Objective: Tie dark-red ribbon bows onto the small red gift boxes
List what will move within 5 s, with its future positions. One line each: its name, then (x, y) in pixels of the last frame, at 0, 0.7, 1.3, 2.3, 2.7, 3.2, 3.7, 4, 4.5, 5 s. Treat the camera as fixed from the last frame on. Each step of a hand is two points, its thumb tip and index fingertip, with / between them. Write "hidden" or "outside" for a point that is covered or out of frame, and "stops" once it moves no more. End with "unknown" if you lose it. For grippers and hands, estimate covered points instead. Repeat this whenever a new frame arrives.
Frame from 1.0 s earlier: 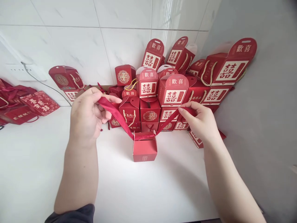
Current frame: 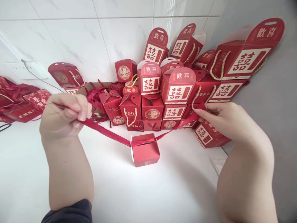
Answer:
dark-red satin ribbon: (144, 141) (144, 140) (142, 140) (142, 140) (142, 141) (152, 134) (154, 134) (153, 134) (153, 135) (169, 124)
left hand: (73, 114)/(72, 115) (96, 125)/(102, 112) (76, 116)/(81, 112) (52, 118)/(72, 116) (106, 105)/(107, 104) (161, 121)/(153, 123) (161, 121)/(152, 123) (161, 123)/(151, 124) (161, 124)/(151, 119) (139, 163)/(156, 132)
right hand: (194, 111)/(205, 121) (167, 135)/(163, 131) (165, 128)/(162, 127) (165, 132)/(172, 135) (198, 100)/(204, 95) (162, 116)/(160, 117) (164, 112)/(159, 117) (159, 118)/(158, 122) (160, 118)/(162, 124) (192, 107)/(195, 119)

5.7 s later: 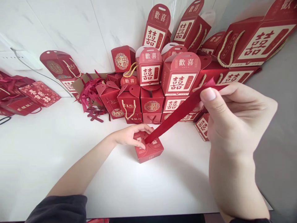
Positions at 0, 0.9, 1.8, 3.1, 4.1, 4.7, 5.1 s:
small red gift box: (148, 147) (155, 151) (155, 153) (156, 151) (157, 150) (161, 145) (158, 151)
dark-red satin ribbon: (176, 116) (159, 104) (157, 136) (161, 135) (163, 134) (155, 142) (147, 146)
left hand: (146, 149)/(153, 134) (155, 146)/(160, 146) (156, 147)/(159, 146) (157, 148)/(160, 147) (158, 147)/(159, 146) (160, 143)/(152, 147) (160, 143)/(160, 146)
right hand: (202, 91)/(207, 106) (163, 66)/(174, 87) (162, 141)/(157, 141) (167, 129)/(167, 136) (172, 129)/(173, 133) (137, 158)/(138, 165) (160, 136)/(157, 135)

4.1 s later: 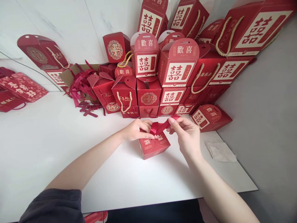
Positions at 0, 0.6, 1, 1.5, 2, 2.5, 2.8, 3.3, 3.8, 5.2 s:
small red gift box: (154, 142) (158, 137) (155, 143) (152, 143) (153, 142) (151, 142) (153, 142) (154, 142) (154, 143) (152, 138)
dark-red satin ribbon: (160, 126) (152, 135) (144, 139) (145, 139) (156, 142) (153, 148) (154, 146) (155, 142) (154, 141) (167, 124)
left hand: (155, 139)/(156, 139) (157, 135)/(149, 140) (157, 135)/(157, 138) (155, 135)/(155, 138) (153, 139)/(153, 141) (152, 133)/(154, 133) (153, 133)/(155, 132) (154, 134)/(158, 133) (154, 135)/(157, 134) (151, 126)/(154, 127)
right hand: (169, 120)/(170, 124) (134, 150)/(135, 158) (158, 128)/(154, 127) (159, 146)/(164, 148) (160, 128)/(158, 127) (156, 134)/(154, 133) (160, 133)/(159, 130) (164, 134)/(161, 129) (162, 133)/(161, 128) (195, 111)/(196, 105)

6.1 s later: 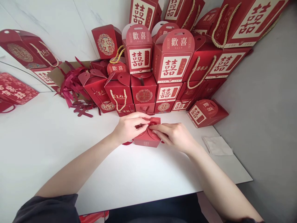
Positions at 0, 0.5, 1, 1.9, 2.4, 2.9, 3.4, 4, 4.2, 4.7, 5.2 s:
small red gift box: (147, 134) (147, 133) (147, 133) (147, 134) (146, 137) (145, 139) stops
dark-red satin ribbon: (151, 125) (161, 131) (153, 126) (148, 128) (147, 132) (147, 132) (147, 130) (141, 132) (144, 132) stops
left hand: (148, 124)/(150, 124) (147, 125)/(151, 125) (147, 125)/(148, 118) (138, 130)/(128, 133) (133, 140)/(125, 138) (130, 142)/(128, 141) (144, 132)/(147, 129) (146, 139)/(149, 134) (148, 134)/(147, 136) (147, 133)/(142, 131) (146, 131)/(141, 131)
right hand: (156, 132)/(150, 129) (161, 124)/(160, 121) (159, 122)/(161, 129) (161, 123)/(167, 133) (160, 130)/(170, 136) (159, 128)/(166, 136) (162, 130)/(166, 136) (147, 132)/(142, 132) (147, 133)/(145, 129) (153, 125)/(153, 129) (151, 131)/(150, 133)

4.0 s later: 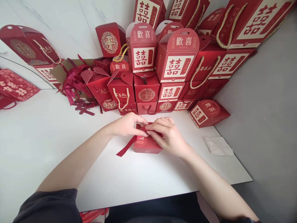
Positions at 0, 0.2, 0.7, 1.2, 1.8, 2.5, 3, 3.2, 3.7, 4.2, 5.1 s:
dark-red satin ribbon: (143, 131) (146, 131) (149, 130) (148, 130) (147, 130) (153, 134) (154, 135) (153, 134) (152, 134) (150, 131) (150, 132)
left hand: (148, 137)/(151, 133) (150, 133)/(149, 134) (150, 132)/(145, 129) (149, 130)/(144, 129) (148, 135)/(148, 130) (147, 130)/(146, 134) (149, 130)/(149, 130) (148, 136)/(136, 133) (144, 133)/(137, 137) (138, 126)/(141, 124) (140, 130)/(145, 128)
right hand: (150, 131)/(145, 131) (150, 132)/(147, 128) (156, 123)/(155, 128) (153, 130)/(152, 131) (156, 135)/(151, 136) (155, 128)/(152, 128) (153, 131)/(152, 132) (153, 131)/(153, 132) (159, 131)/(163, 134) (162, 126)/(159, 124) (157, 130)/(158, 133)

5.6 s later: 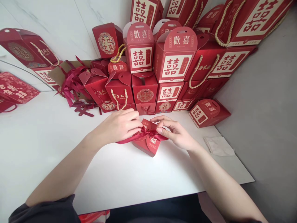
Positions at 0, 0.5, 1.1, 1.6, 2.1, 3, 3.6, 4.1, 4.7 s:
small red gift box: (148, 138) (151, 139) (152, 138) (151, 138) (153, 134) (150, 137) (150, 137) (150, 139) (149, 139)
dark-red satin ribbon: (148, 134) (151, 134) (152, 134) (151, 132) (153, 129) (150, 132) (148, 132) (148, 135) (147, 134)
left hand: (139, 127)/(140, 129) (148, 133)/(142, 137) (145, 139)/(143, 137) (142, 126)/(138, 126) (138, 125)/(140, 124) (144, 137)/(138, 135) (143, 132)/(138, 131) (142, 141)/(136, 138) (138, 134)/(129, 135)
right hand: (157, 129)/(156, 135) (157, 127)/(161, 136) (158, 125)/(160, 135) (157, 126)/(160, 135) (159, 123)/(163, 132) (157, 127)/(158, 133) (156, 129)/(158, 135) (155, 129)/(159, 137) (156, 129)/(161, 137)

